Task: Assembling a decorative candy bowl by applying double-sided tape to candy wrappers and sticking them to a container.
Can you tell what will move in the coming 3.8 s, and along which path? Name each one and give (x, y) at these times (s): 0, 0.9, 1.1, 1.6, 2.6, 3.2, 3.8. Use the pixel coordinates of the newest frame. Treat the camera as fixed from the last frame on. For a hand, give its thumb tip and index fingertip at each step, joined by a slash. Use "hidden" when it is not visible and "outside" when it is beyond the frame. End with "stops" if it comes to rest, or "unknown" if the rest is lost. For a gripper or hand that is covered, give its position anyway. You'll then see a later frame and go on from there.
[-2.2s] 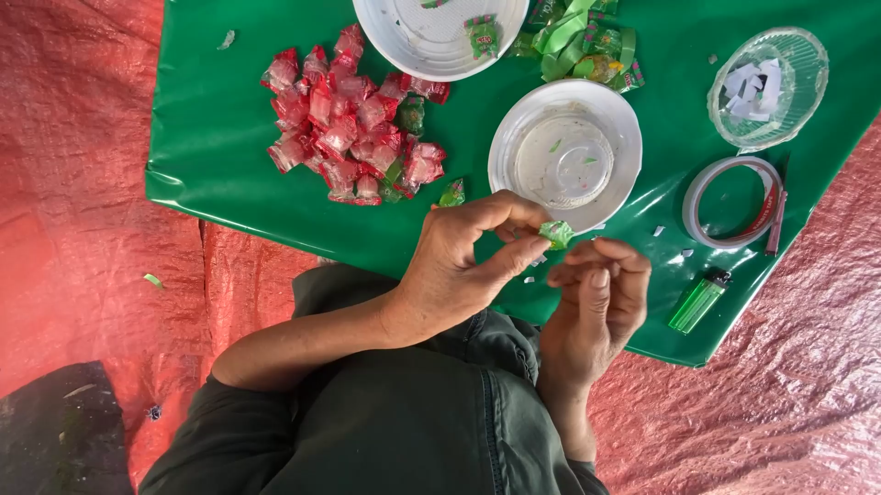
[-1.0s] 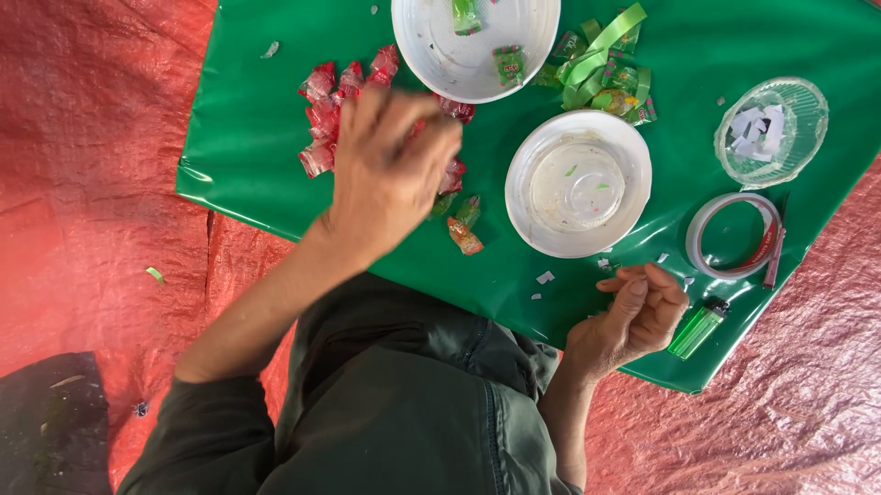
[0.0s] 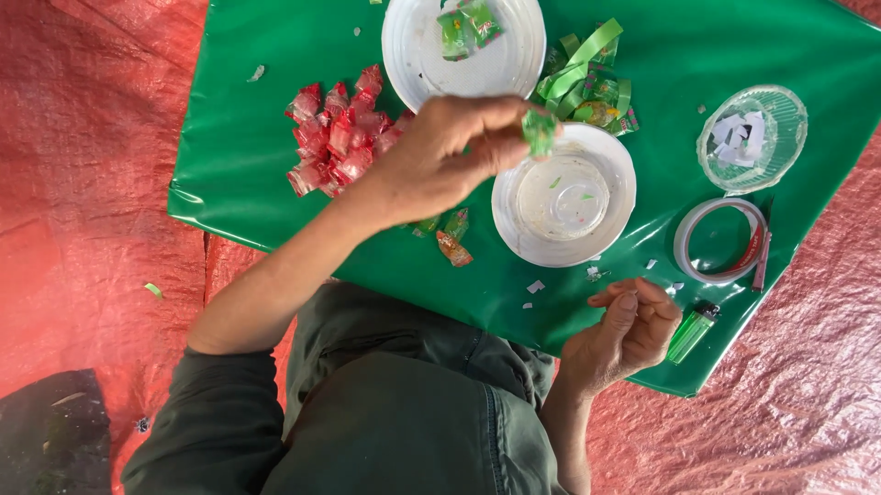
green wrapped candy: (540, 132) (601, 325) (606, 334) (613, 351) (605, 329) (610, 337) (604, 341)
left hand: (527, 150)/(549, 138) (568, 330)/(606, 317) (586, 340)/(607, 328) (587, 358)/(612, 345) (593, 336)/(604, 320) (602, 332)/(594, 330) (589, 327)/(604, 332)
right hand: (635, 294)/(637, 286) (621, 323)/(621, 321) (637, 331)/(622, 333) (636, 336)/(623, 345) (617, 331)/(609, 337) (641, 363)/(607, 330) (613, 353)/(616, 333)

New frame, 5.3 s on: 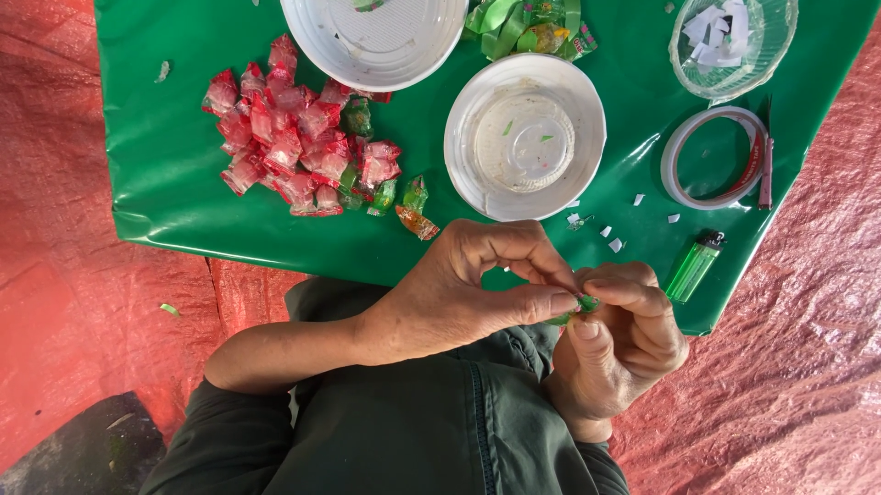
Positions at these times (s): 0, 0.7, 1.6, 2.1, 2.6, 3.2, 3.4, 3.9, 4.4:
green wrapped candy: (577, 308) (579, 311) (584, 302) (588, 285) (582, 304) (574, 320) (571, 329) (572, 302) (575, 292)
left hand: (561, 307)/(570, 299) (562, 309)/(571, 300) (571, 300)/(546, 299) (567, 289)/(562, 286) (563, 304)/(556, 300) (557, 307)/(549, 313) (564, 311)/(554, 317) (571, 283)/(566, 286) (561, 288)/(575, 275)
right hand: (580, 317)/(599, 294) (584, 319)/(601, 293) (581, 317)/(598, 295) (589, 300)/(607, 271) (583, 313)/(608, 310) (572, 325)/(586, 314) (567, 336)/(583, 311) (696, 359)/(628, 261) (567, 310)/(571, 287)

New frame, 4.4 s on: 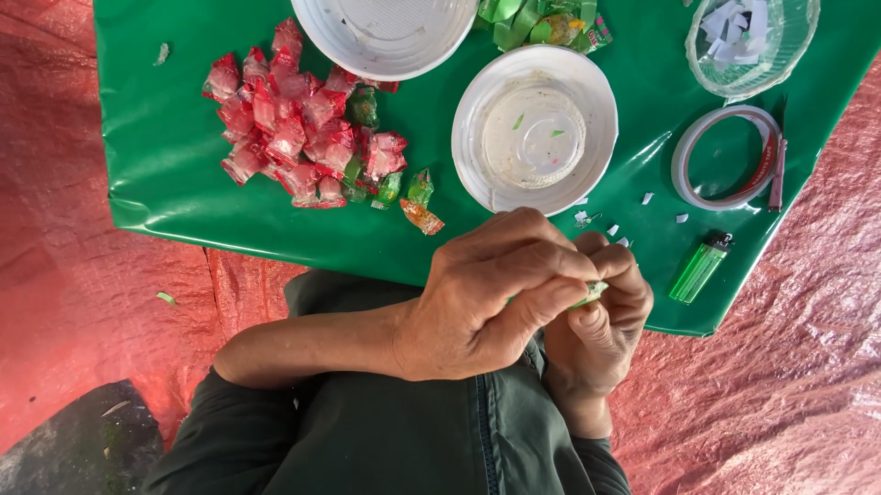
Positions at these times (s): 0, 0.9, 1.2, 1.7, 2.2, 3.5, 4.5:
green wrapped candy: (591, 293) (587, 273) (586, 267) (587, 256) (575, 272) (581, 251) (420, 159)
left hand: (578, 289)/(593, 276) (588, 276)/(567, 290) (577, 266)/(586, 252) (574, 262)/(584, 218) (577, 258)/(571, 255) (565, 233)/(587, 234) (431, 146)/(416, 98)
right hand: (581, 310)/(584, 286) (559, 287)/(583, 293) (572, 284)/(571, 267) (575, 269)/(574, 258) (575, 288)/(575, 276) (584, 269)/(588, 247) (576, 256)/(598, 191)

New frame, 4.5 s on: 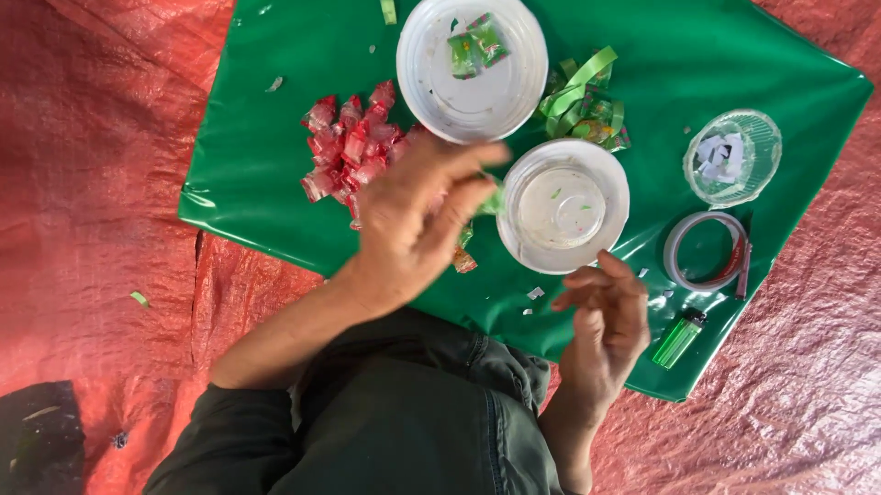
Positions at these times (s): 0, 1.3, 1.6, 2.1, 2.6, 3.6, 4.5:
green wrapped candy: (489, 199) (492, 224) (475, 220) (453, 215) stops
green wrapped candy: (487, 40) (487, 40) (487, 40) (487, 40) (545, 8) (623, 278) (643, 313)
left hand: (491, 191)/(495, 152) (492, 208)/(505, 196) (493, 207)/(475, 204) (491, 30)/(486, 13) (534, 24)/outside (592, 276)/(630, 261) (594, 327)/(663, 287)
right hand: (585, 307)/(604, 257) (602, 288)/(594, 272) (601, 290)/(591, 275) (606, 295)/(604, 280) (612, 296)/(609, 281) (604, 304)/(609, 292) (605, 317)/(623, 311)

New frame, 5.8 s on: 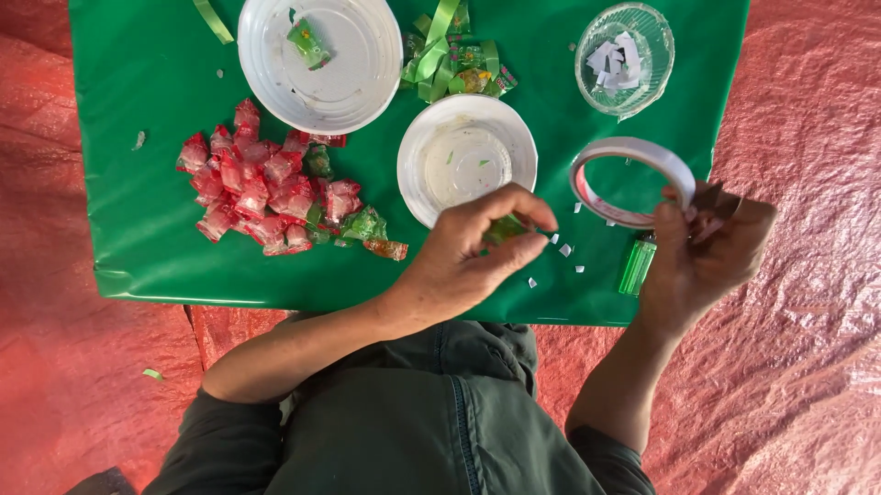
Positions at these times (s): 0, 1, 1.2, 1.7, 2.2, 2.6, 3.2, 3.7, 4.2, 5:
green wrapped candy: (505, 230) (508, 285) (509, 297) (517, 301) (513, 295) (506, 289) (509, 281) (505, 292) (502, 303) (484, 278)
roll of white double-sided tape: (632, 183) (583, 267) (602, 282) (585, 245) (557, 234) (550, 230) (558, 231) (558, 231) (555, 247) (532, 239)
small red thread snips: (708, 213) (617, 210) (642, 224) (619, 199) (582, 189) (563, 183) (576, 187) (578, 189) (584, 197) (545, 189)
left hand: (538, 248)/(547, 235) (525, 323)/(545, 307) (544, 332)/(561, 302) (558, 317)/(579, 269) (547, 298)/(570, 261) (541, 289)/(551, 248) (539, 287)/(542, 241) (538, 291)/(547, 273) (534, 308)/(571, 261) (530, 286)/(549, 236)
right hand: (669, 195)/(708, 205) (586, 236)/(599, 212) (598, 235)/(609, 223) (570, 217)/(578, 205) (553, 211)/(563, 194) (523, 210)/(528, 202) (541, 228)/(543, 223) (537, 208)/(536, 205) (536, 215)/(532, 215) (525, 220)/(520, 218)

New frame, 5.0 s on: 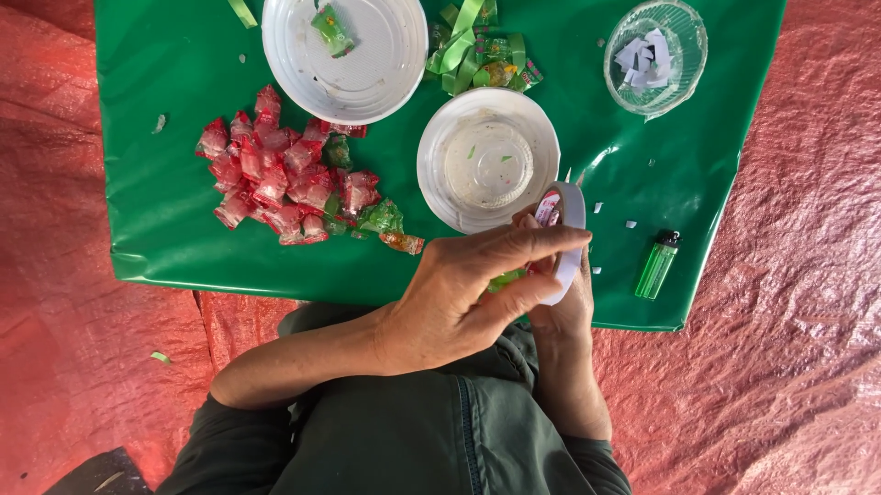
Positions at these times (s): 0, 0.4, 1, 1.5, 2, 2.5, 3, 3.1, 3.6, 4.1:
green wrapped candy: (505, 281) (501, 265) (517, 286) (524, 298) (526, 304) hidden hidden hidden (606, 202) hidden
roll of white double-sided tape: (555, 242) (535, 252) (553, 233) (558, 243) (559, 242) (547, 239) (580, 233) (604, 220) (624, 222) (648, 195)
small red thread snips: (570, 190) (584, 211) (599, 307) (602, 305) (597, 307) (597, 306) (618, 295) (627, 282) (675, 249) (683, 250)
left hand: (553, 291)/(576, 241) (541, 281)/(553, 237) (542, 300)/(580, 248) (545, 308)/(590, 261) (546, 309)/(591, 265) (548, 302)/(581, 285) (586, 269)/(605, 260) (604, 249)/(620, 245) (654, 207)/(662, 200) (619, 162)/(626, 152)
right hand: (546, 221)/(541, 218) (572, 231)/(555, 226) (571, 315)/(611, 287) (579, 305)/(623, 287) (576, 303)/(608, 290) (574, 299)/(604, 295) (590, 276)/(624, 269) (601, 263)/(633, 261) (654, 245)/(678, 233) (660, 240)/(687, 237)

